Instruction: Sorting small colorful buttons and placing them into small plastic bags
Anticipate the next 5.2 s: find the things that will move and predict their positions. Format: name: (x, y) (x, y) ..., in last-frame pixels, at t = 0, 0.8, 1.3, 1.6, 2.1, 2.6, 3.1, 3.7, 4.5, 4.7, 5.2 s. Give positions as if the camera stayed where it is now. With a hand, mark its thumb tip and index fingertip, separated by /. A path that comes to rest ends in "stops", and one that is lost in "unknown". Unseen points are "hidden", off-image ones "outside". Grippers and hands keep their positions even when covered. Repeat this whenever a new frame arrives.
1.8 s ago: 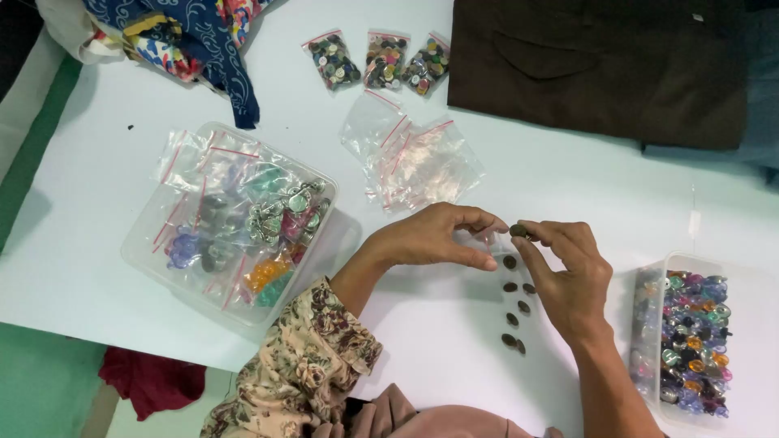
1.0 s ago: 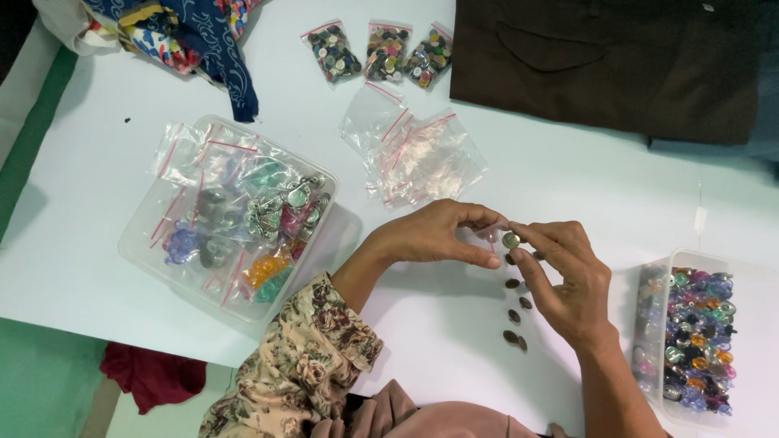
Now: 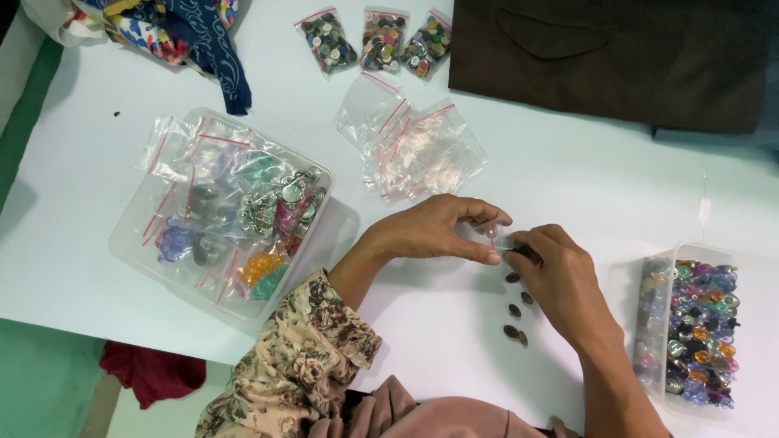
small clear zip bag with red seal: (486, 234) (490, 239) (489, 241) (488, 241) (489, 240) (489, 238) (490, 239) (489, 241) (491, 244) (492, 248) (499, 257)
round dark metal button: (511, 251) (525, 248) (525, 245) (528, 232) hidden hidden hidden hidden hidden hidden hidden
round dark metal button: (512, 277) (512, 277) (512, 277) (512, 277) (512, 277) (512, 277) (511, 270) (510, 260) hidden hidden hidden
round dark metal button: (529, 280) (529, 280) (529, 280) (529, 280) (529, 280) (529, 280) (527, 271) (525, 262) hidden hidden hidden
left hand: (497, 266)/(504, 223) (502, 269)/(509, 228) (502, 272)/(510, 229) (501, 270)/(509, 227) (501, 271)/(509, 228) (499, 264)/(511, 228) (498, 264)/(510, 229) (499, 266)/(510, 233) (502, 269)/(513, 233) (503, 275)/(515, 238) (508, 286)/(523, 248)
right hand: (510, 256)/(516, 239) (521, 251)/(519, 241) (523, 251)/(519, 239) (526, 237)/(528, 227) (524, 240)/(522, 227) (512, 284)/(516, 256) (511, 275)/(502, 269) (514, 266)/(510, 259) (533, 248)/(529, 232) (529, 283)/(529, 263) (512, 315)/(510, 299)

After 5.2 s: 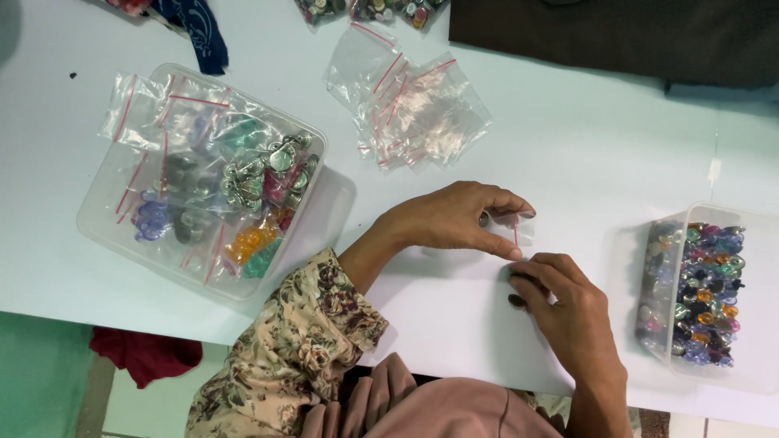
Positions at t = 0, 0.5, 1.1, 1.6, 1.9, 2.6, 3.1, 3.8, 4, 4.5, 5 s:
small clear zip bag with red seal: (506, 225) (508, 228) (507, 229) (508, 229) (508, 233) (522, 206) (549, 210) (541, 193) (549, 195) (547, 190) (547, 196)
round dark metal button: (516, 281) (543, 246) hidden hidden hidden hidden hidden hidden hidden hidden hidden
round dark metal button: (516, 301) (516, 301) (516, 301) (534, 273) (547, 251) hidden hidden hidden hidden hidden hidden
round dark metal button: (528, 308) (528, 308) (528, 308) (542, 278) (553, 255) hidden hidden hidden hidden hidden hidden
left hand: (517, 256)/(530, 215) (518, 259)/(530, 219) (515, 260)/(529, 219) (516, 260)/(529, 221) (513, 264)/(531, 220) (515, 209)/(556, 203) (518, 175)/(550, 162) (520, 177)/(528, 166) (520, 206)/(527, 172) (522, 215)/(515, 216) (521, 232)/(505, 219)
right hand: (517, 285)/(514, 268) (542, 250)/(549, 234) (542, 305)/(545, 276) (502, 303)/(497, 287) (547, 264)/(546, 246) (567, 220)/(580, 184) (552, 218)/(558, 210) (539, 202)/(541, 208) (549, 207)/(543, 205) (540, 217)/(540, 210) (544, 214)/(545, 207)

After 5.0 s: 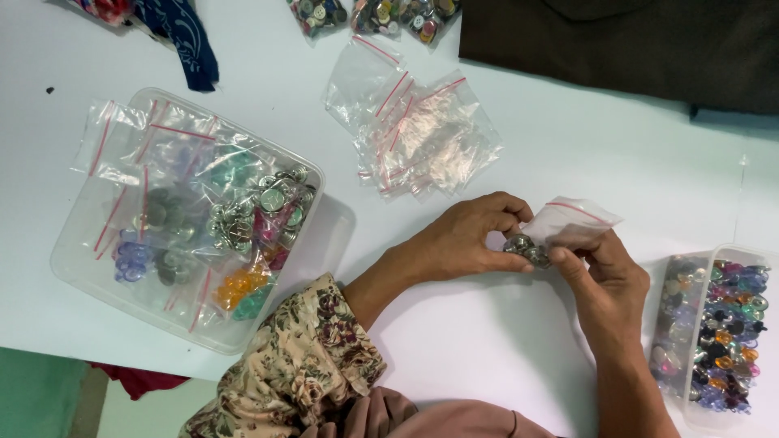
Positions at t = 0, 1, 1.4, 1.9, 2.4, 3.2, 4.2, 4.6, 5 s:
small clear zip bag with red seal: (557, 232) (568, 231) (562, 243) (559, 248) (564, 230) (563, 230) (554, 234) (549, 229) (543, 223)
left hand: (528, 270)/(512, 254) (538, 261)/(536, 237) (527, 247)/(525, 251) (530, 253)/(524, 256) (532, 239)/(527, 239) (527, 270)/(517, 260) (528, 242)/(522, 249) (526, 240)/(524, 246) (528, 241)/(525, 243)
right hand: (554, 251)/(555, 243) (554, 259)/(559, 259) (550, 259)/(554, 247) (552, 257)/(550, 243) (562, 254)/(556, 253) (561, 250)/(554, 254) (556, 248)/(546, 239) (551, 251)/(543, 253) (547, 250)/(537, 250)

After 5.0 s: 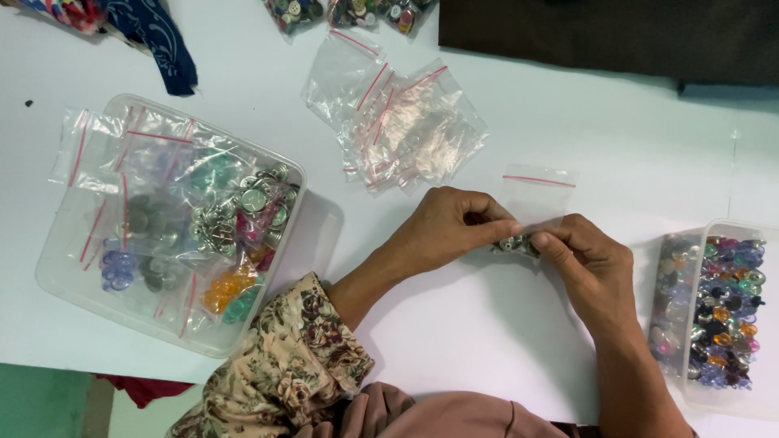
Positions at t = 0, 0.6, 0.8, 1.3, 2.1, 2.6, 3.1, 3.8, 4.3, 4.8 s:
small clear zip bag with red seal: (532, 212) (539, 219) (532, 217) (543, 220) (540, 222) (540, 229) (537, 218) (535, 214) (533, 221) (532, 222)
left hand: (517, 230)/(514, 233) (517, 232)/(514, 230) (521, 234)/(516, 234) (522, 241)/(518, 233) (529, 243)/(516, 238) (528, 243)/(520, 236) (526, 239)/(519, 232) (529, 235)/(516, 232) (524, 235)/(519, 216) (524, 233)/(522, 212)
right hand: (538, 238)/(528, 239) (532, 237)/(532, 232) (555, 228)/(552, 218) (537, 234)/(535, 226) (534, 234)/(531, 220) (565, 219)/(563, 208) (549, 227)/(547, 220) (552, 226)/(549, 221) (537, 236)/(533, 232) (534, 243)/(530, 242)

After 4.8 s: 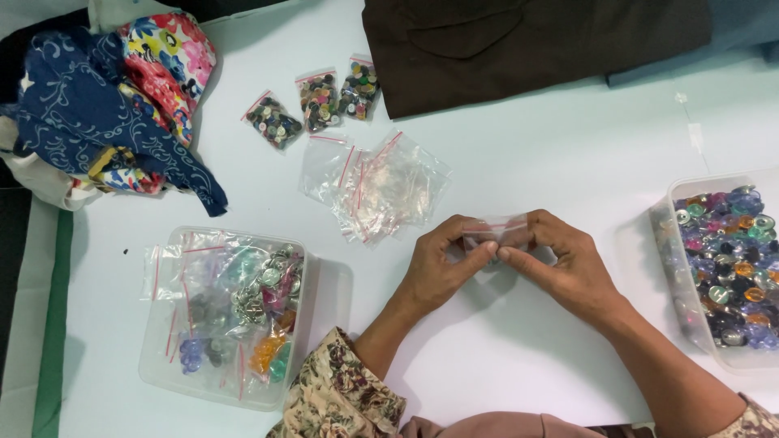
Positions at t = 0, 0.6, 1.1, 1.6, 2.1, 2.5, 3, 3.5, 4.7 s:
left hand: (496, 248)/(491, 231) (488, 244)/(483, 237) (485, 245)/(483, 237) (486, 244)/(481, 233) (486, 244)/(478, 230) (496, 254)/(488, 250) (492, 253)/(487, 248) (488, 251)/(484, 241) (495, 257)/(492, 253)
right hand: (499, 254)/(498, 255) (522, 244)/(518, 240) (526, 242)/(521, 239) (513, 248)/(512, 248) (521, 239)/(521, 238) (510, 254)/(509, 244) (508, 256)/(506, 244) (511, 254)/(506, 241) (506, 260)/(502, 252)

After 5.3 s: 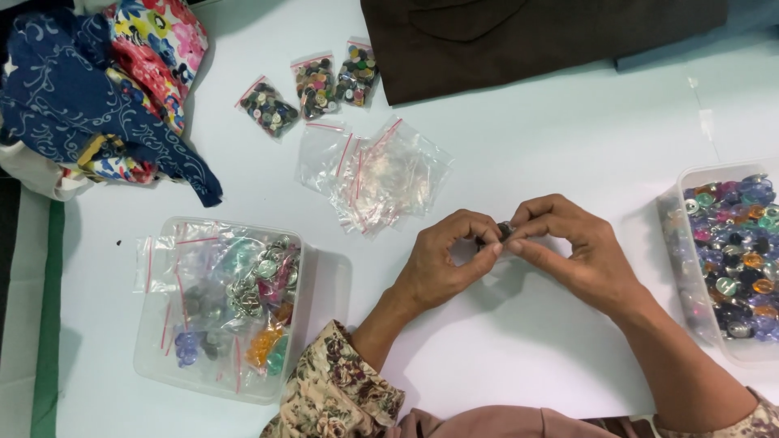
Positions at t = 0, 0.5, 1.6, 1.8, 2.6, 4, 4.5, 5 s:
small clear zip bag with red seal: (502, 235) (500, 234) (488, 246) (481, 246) (271, 330) hidden hidden hidden
left hand: (497, 249)/(493, 247) (498, 247)/(494, 248) (464, 224)/(460, 226) (461, 224)/(457, 223) (201, 359)/(194, 360) (366, 341)/(358, 331) (704, 325)/(730, 291) (691, 256)/(677, 213)
right hand: (515, 248)/(509, 243) (509, 253)/(506, 243) (497, 266)/(496, 260) (493, 268)/(493, 261) (312, 306)/(310, 296) (400, 329)/(383, 310) (774, 337)/(776, 294) (737, 323)/(762, 249)

